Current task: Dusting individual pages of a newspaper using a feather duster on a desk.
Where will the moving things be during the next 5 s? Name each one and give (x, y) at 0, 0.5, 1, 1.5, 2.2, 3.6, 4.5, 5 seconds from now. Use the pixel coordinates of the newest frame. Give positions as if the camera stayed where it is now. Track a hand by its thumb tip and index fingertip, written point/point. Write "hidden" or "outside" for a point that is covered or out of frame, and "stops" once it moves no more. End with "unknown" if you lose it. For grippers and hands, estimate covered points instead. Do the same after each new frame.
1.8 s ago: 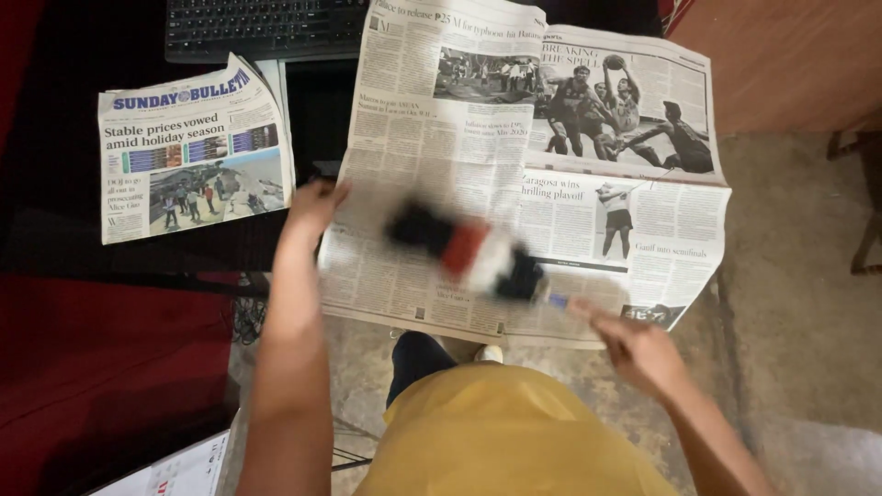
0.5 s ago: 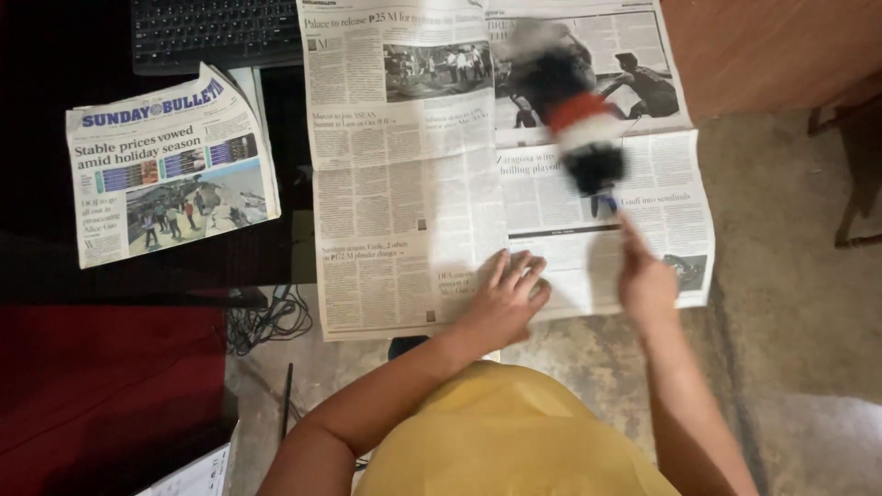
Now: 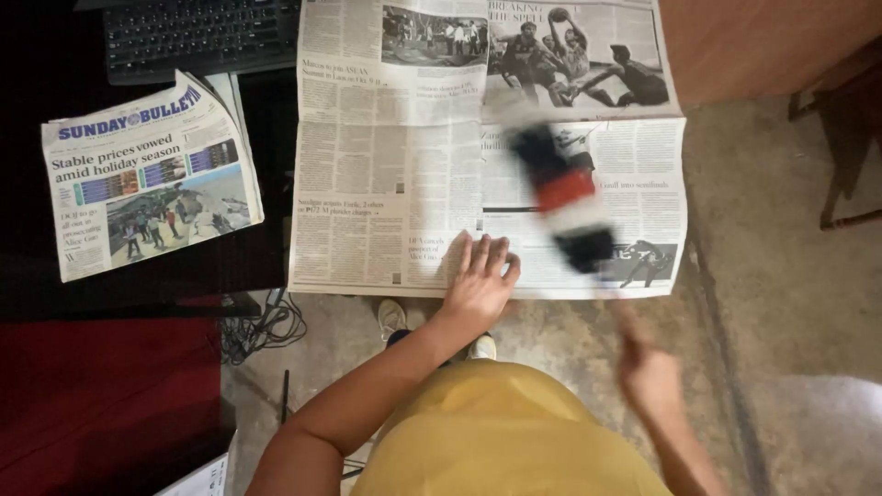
black, red and white feather duster: (565, 190) (607, 250) (817, 199) (666, 162) (584, 90) (504, 122) (547, 17) (695, 53)
left hand: (498, 298)/(514, 257) (550, 293)/(554, 281) (556, 281)/(558, 271) (474, 228)/(479, 227) (348, 194)/(330, 202) (299, 261)/(301, 262) (308, 266)/(296, 264) (305, 267)/(273, 264)
right hand: (666, 321)/(670, 283) (646, 400)/(647, 358) (725, 354)/(755, 320) (639, 325)/(656, 287) (595, 254)/(600, 213) (590, 272)/(572, 223) (573, 141)/(570, 107) (686, 193)/(691, 154)

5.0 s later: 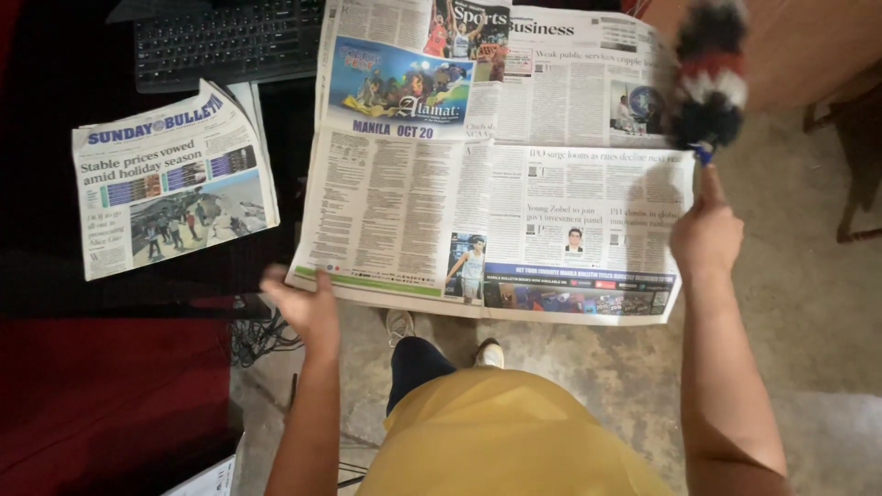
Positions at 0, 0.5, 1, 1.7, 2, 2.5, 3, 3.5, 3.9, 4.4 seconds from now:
black, red and white feather duster: (712, 66) (683, 90) (702, 170) (564, 222) (711, 168) (826, 118) (795, 123) (793, 120) (657, 153) (616, 153)
left hand: (319, 274)/(288, 269) (502, 306)/(517, 285) (503, 311)/(507, 288) (550, 310)/(556, 292) (541, 307)/(551, 301) (558, 282)/(548, 292) (553, 290)/(552, 273) (504, 236)/(503, 238) (425, 240)/(420, 245) (343, 221)/(327, 224)
right hand: (702, 207)/(708, 168) (677, 235)/(679, 197) (690, 330)/(695, 280) (637, 374)/(632, 333) (728, 321)/(732, 287) (760, 314)/(784, 276) (744, 318)/(771, 279) (733, 315)/(759, 278) (673, 315)/(673, 279) (648, 295)/(645, 261)

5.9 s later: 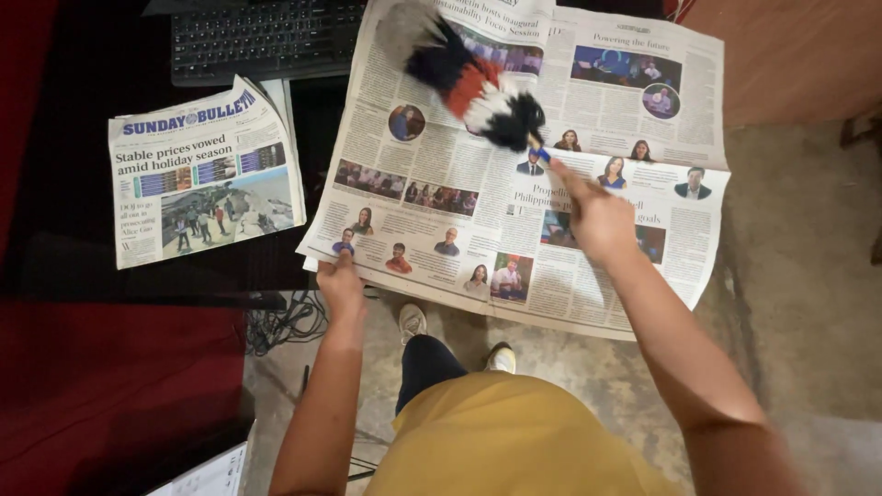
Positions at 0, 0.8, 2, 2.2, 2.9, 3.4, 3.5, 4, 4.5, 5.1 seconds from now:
black, red and white feather duster: (473, 87) (689, 76) (590, 177) (679, 206) (746, 209) outside outside (628, 141) (575, 126) (610, 138)
left hand: (341, 251)/(332, 246) (424, 256)/(365, 223) (525, 316)/(531, 298) (529, 318)/(533, 311) (534, 314)/(537, 307) (513, 269)/(516, 264) (499, 256)/(494, 256) (441, 269)/(440, 274) (376, 245)/(355, 241) (343, 257)/(330, 272)
right hand: (577, 198)/(551, 160) (694, 239)/(697, 199) (644, 339)/(635, 302) (692, 366)/(695, 321) (720, 376)/(739, 341) (826, 306)/(852, 271) (806, 308)/(845, 267) (654, 292)/(655, 256) (615, 261)/(607, 225) (651, 292)/(650, 253)

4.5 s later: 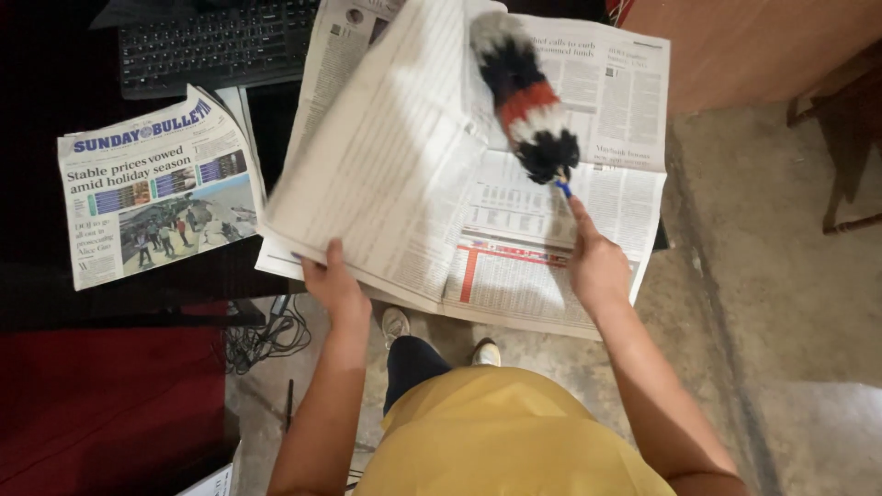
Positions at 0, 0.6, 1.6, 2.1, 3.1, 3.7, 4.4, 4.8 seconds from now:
black, red and white feather duster: (528, 106) (562, 116) (571, 136) (439, 232) (370, 247) (419, 254) (545, 109) (544, 106)
large open newspaper: (480, 149) (481, 156) (475, 172) (475, 171) (475, 169) (462, 171) (476, 158) (477, 132)
left hand: (341, 236)/(321, 234) (311, 252)/(299, 268) (306, 297)/(279, 293) (292, 285)/(290, 300) (301, 289)/(278, 304) (292, 269)/(255, 286) (458, 317)/(480, 286) (472, 312)/(489, 260)
right hand: (576, 236)/(567, 201) (612, 263)/(608, 226) (627, 262)/(623, 232) (584, 296)/(572, 295) (540, 222)/(537, 194) (601, 281)/(594, 251) (602, 232)/(595, 202) (624, 230)/(615, 209)

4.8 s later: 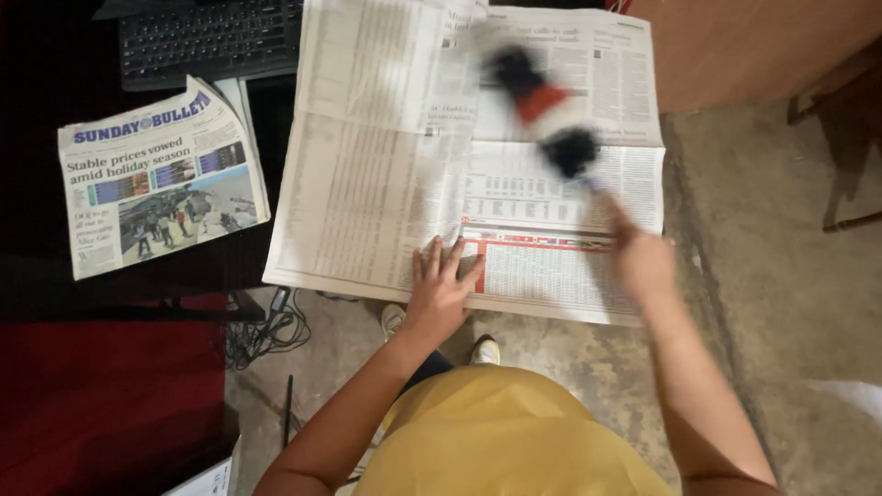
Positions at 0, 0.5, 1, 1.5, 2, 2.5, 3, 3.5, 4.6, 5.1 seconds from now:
black, red and white feather duster: (540, 103) (549, 154) (549, 214) (701, 115) (772, 83) (614, 122) (603, 141) (601, 140) (458, 55) (581, 101)
large open newspaper: (470, 142) (470, 142) (470, 142) (473, 123) (468, 123) (474, 142) (465, 154) (456, 152) (464, 150) (470, 155)
left hand: (466, 312)/(483, 259) (474, 292)/(484, 244) (490, 284)/(482, 227) (544, 278)/(549, 276) (510, 226)/(506, 221) (395, 236)/(392, 240) (325, 227)/(324, 233) (311, 267)/(281, 253) (296, 263)/(279, 254) (319, 254)/(292, 236)
right hand: (620, 230)/(611, 209) (626, 288)/(615, 253) (633, 364)/(630, 351) (695, 288)/(704, 252) (715, 288)/(737, 247) (629, 276)/(634, 238) (622, 277)/(625, 243) (634, 280)/(635, 249) (556, 166)/(537, 130) (628, 240)/(625, 210)

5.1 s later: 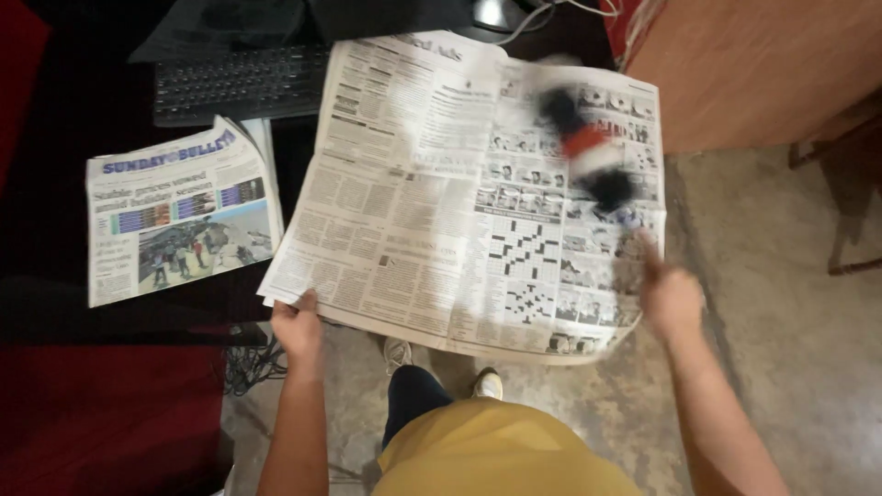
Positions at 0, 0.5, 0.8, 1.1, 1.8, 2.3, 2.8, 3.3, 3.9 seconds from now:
black, red and white feather duster: (584, 142) (569, 176) (516, 217) (642, 214) (668, 162) (705, 87) (680, 117) (581, 162) (374, 272)
large open newspaper: (478, 190) (482, 174) (482, 174) (482, 174) (481, 171) (479, 173) (477, 185) stops
left hand: (330, 281)/(305, 264) (482, 340)/(485, 298) (489, 335)/(498, 302) (495, 335)/(501, 310) (525, 328)/(535, 326) (533, 309)/(525, 301) (419, 264)/(418, 273) (350, 297)/(344, 309) (314, 289)/(313, 302)
right hand: (631, 275)/(628, 245) (635, 309)/(622, 281) (608, 346)/(596, 318) (683, 356)/(688, 320) (694, 308)/(700, 271) (721, 217)/(720, 203) (689, 291)/(698, 251) (619, 288)/(616, 259) (525, 325)/(489, 305)

